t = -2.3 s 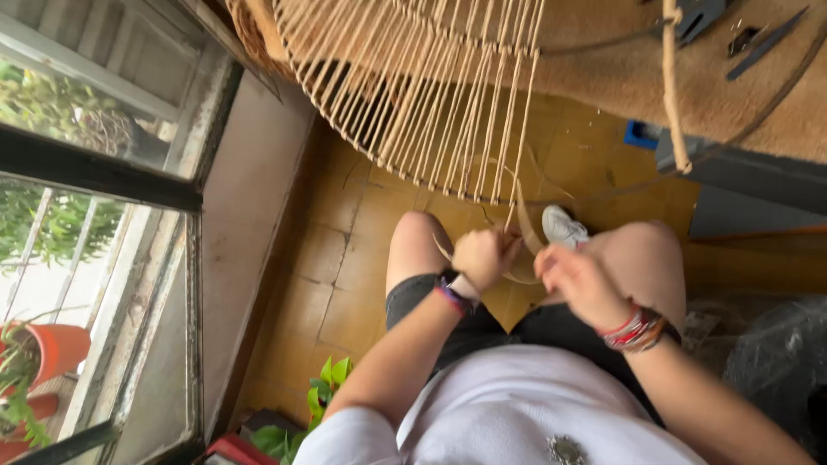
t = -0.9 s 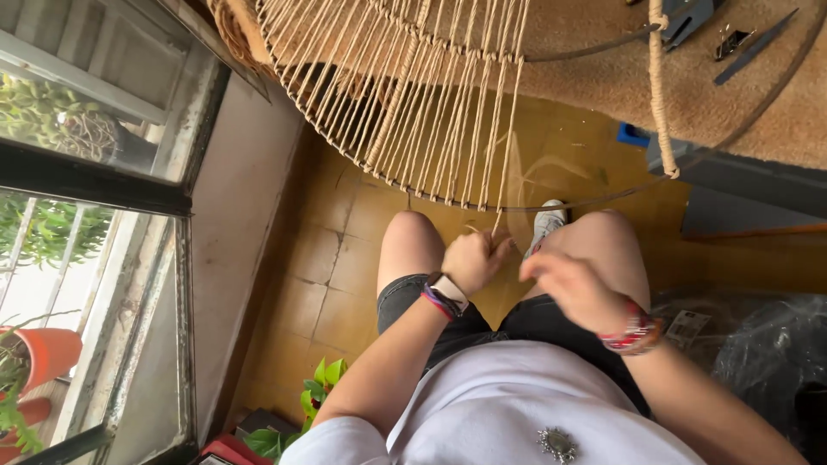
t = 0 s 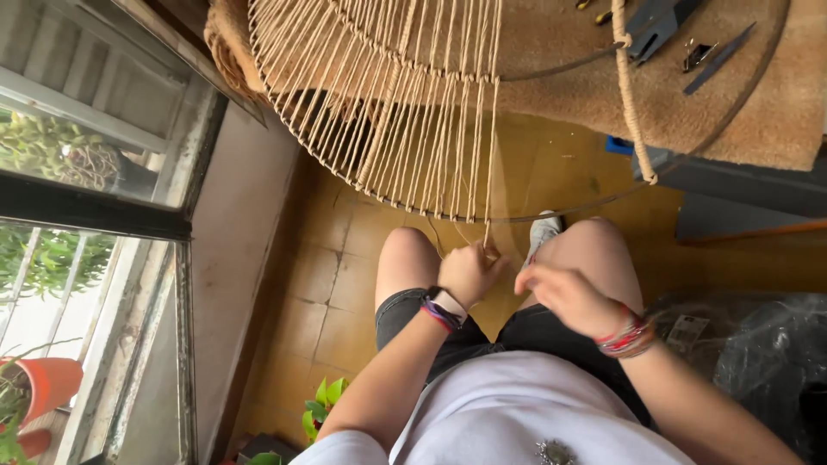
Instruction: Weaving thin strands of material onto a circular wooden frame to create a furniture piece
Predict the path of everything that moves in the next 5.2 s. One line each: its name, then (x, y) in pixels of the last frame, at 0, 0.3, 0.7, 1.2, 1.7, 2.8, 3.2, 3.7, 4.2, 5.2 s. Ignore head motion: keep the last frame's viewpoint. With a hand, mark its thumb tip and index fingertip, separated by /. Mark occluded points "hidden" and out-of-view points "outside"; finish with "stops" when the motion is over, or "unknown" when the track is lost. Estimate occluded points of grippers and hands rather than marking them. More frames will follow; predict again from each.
long beige weaving cord: (498, 232) (548, 247) (538, 265) (526, 275) (491, 233) (507, 66) (540, 113) (592, 209) (549, 203) (568, 184)
left hand: (507, 259)/(492, 258) (505, 261)/(483, 265) (507, 265)/(482, 271) (506, 261)/(482, 267) (494, 209)/(507, 225) (497, 79)/(494, 87) (494, 113)/(497, 129) (522, 251)/(521, 274) (528, 243)/(526, 248) (525, 253)/(508, 249)
right hand: (534, 288)/(515, 281) (545, 274)/(528, 260) (533, 285)/(520, 245) (531, 275)/(512, 239) (518, 205)/(516, 205) (534, 60)/(521, 50) (565, 74)/(553, 81) (591, 62)/(546, 94) (551, 274)/(550, 252) (591, 209)/(565, 205)

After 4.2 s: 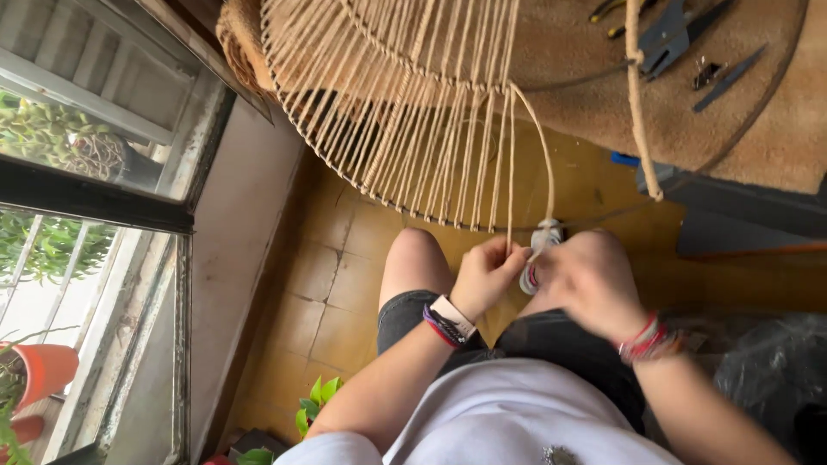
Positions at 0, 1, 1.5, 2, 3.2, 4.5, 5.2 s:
long beige weaving cord: (548, 213) (567, 197) (598, 226) (558, 202) (506, 219) (506, 225) (520, 297)
left hand: (526, 252)/(523, 257) (522, 262)/(505, 257) (521, 264)/(504, 254) (530, 266)/(513, 257) (520, 266)/(503, 249) (503, 240)/(504, 258) (498, 260)/(527, 247)
right hand: (546, 285)/(546, 263) (589, 223)/(563, 217) (618, 227)/(596, 285) (543, 303)/(532, 296) (603, 259)/(562, 212) (517, 219)/(518, 224) (536, 338)/(528, 350)

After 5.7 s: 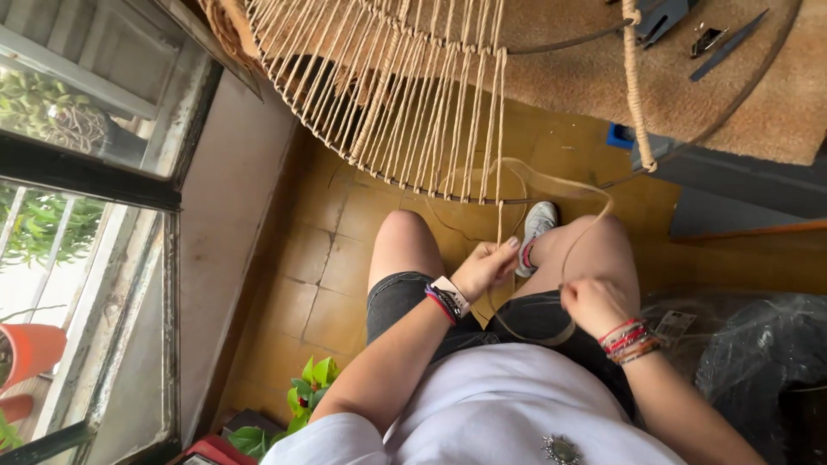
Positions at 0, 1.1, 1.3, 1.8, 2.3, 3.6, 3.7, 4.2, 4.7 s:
long beige weaving cord: (569, 258) (512, 225) (520, 234) (517, 245) (506, 250) (503, 246) (535, 242) (518, 239) (501, 252)
left hand: (518, 236)/(512, 272) (520, 241)/(507, 246) (523, 245)/(512, 280) (524, 260)/(515, 271) (502, 239)/(496, 228) (519, 246)/(517, 282) (521, 255)/(502, 266) (515, 244)/(514, 265) (512, 239)/(517, 274)
right hand: (562, 288)/(567, 299) (546, 254)/(511, 243) (541, 248)/(538, 238) (543, 271)/(523, 238) (517, 231)/(499, 225) (543, 280)/(527, 275) (541, 280)/(525, 242) (516, 272)/(511, 262) (532, 295)/(535, 296)

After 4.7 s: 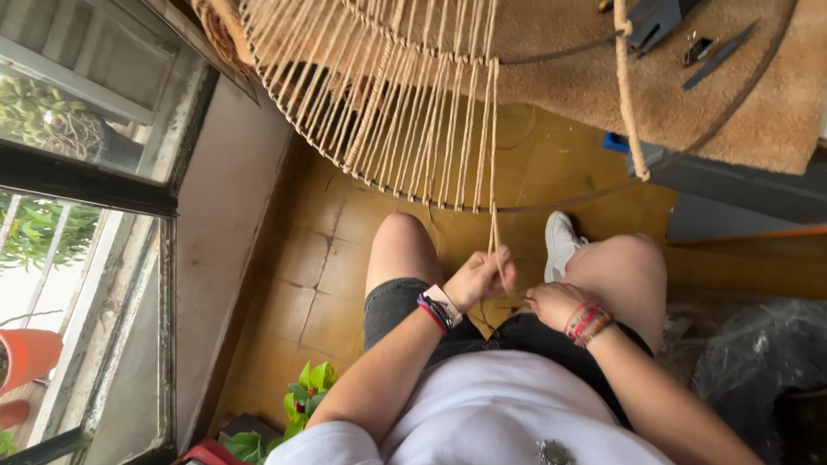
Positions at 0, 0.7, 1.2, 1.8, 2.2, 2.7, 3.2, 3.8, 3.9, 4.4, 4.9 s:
long beige weaving cord: (498, 258) (541, 251) (500, 248) (490, 187) (499, 158) (505, 48) (518, 77) (552, 178) (552, 156) (519, 178) (531, 190)
left hand: (508, 246)/(513, 281) (506, 251)/(484, 251) (498, 235)/(535, 251) (491, 184)/(488, 180) (478, 181)/(474, 167) (525, 51)/(497, 68) (514, 64)/(499, 58) (494, 216)/(498, 227) (507, 213)/(508, 213) (523, 219)/(511, 228) (497, 233)/(499, 230)
right hand: (528, 301)/(531, 302) (540, 264)/(518, 252) (562, 219)/(543, 210) (493, 167)/(492, 179) (505, 149)/(514, 142) outside/(524, 7) (537, 68)/(522, 73) (627, 72)/(591, 113) (581, 222)/(576, 226) (540, 169)/(540, 123) (541, 232)/(526, 232)

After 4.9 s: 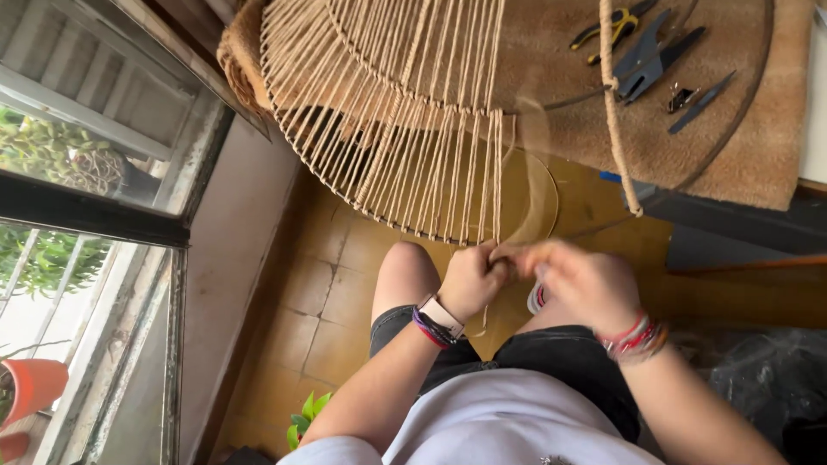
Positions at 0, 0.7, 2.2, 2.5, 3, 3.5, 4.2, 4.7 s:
long beige weaving cord: (530, 226) (516, 233) (507, 252) (588, 223) (533, 218) (496, 211) (518, 122) outside
left hand: (499, 266)/(501, 263) (499, 286)/(512, 268) (507, 258)/(526, 262) (499, 258)/(492, 250) (507, 272)/(481, 217) (492, 266)/(493, 204) (572, 159)/(525, 118) outside
right hand: (541, 266)/(527, 266) (521, 272)/(527, 281) (528, 319)/(526, 327) (577, 279)/(558, 268) (533, 270)/(518, 254) (575, 212)/(552, 200) (497, 103)/(495, 105) outside

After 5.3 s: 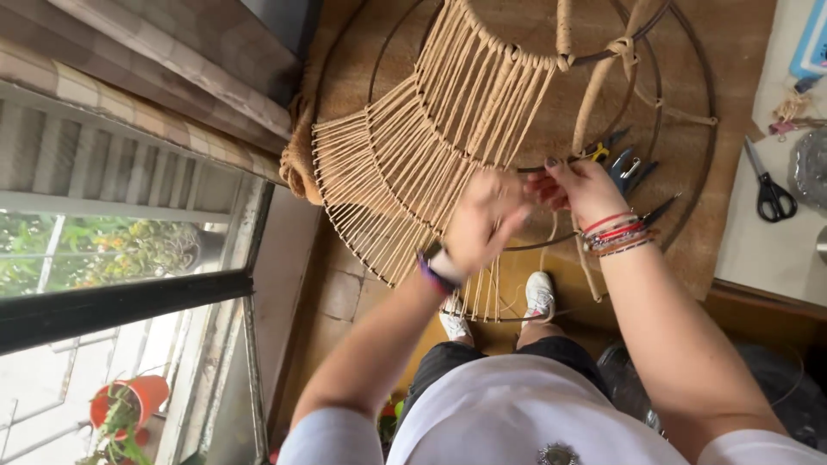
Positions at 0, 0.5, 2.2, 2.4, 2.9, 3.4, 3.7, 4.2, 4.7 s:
long beige weaving cord: (530, 187) (538, 278) (512, 271) (542, 267) (544, 237) (555, 366) (494, 280) (526, 183) (537, 159)
left hand: (526, 208)/(521, 210) (482, 267)/(496, 292) (508, 286)/(512, 291) (508, 292)/(499, 287) (498, 296)/(486, 284) (501, 297)/(486, 270) (498, 292)/(500, 246) (566, 228)/(534, 198) (557, 211)/(547, 222)
right hand: (547, 158)/(537, 176) (583, 211)/(557, 216) (531, 325)/(528, 330) (536, 297)/(524, 289) (564, 280)/(532, 266) (554, 299)/(522, 274) (556, 280)/(547, 263) (530, 179)/(538, 188) (552, 125)/(544, 123)

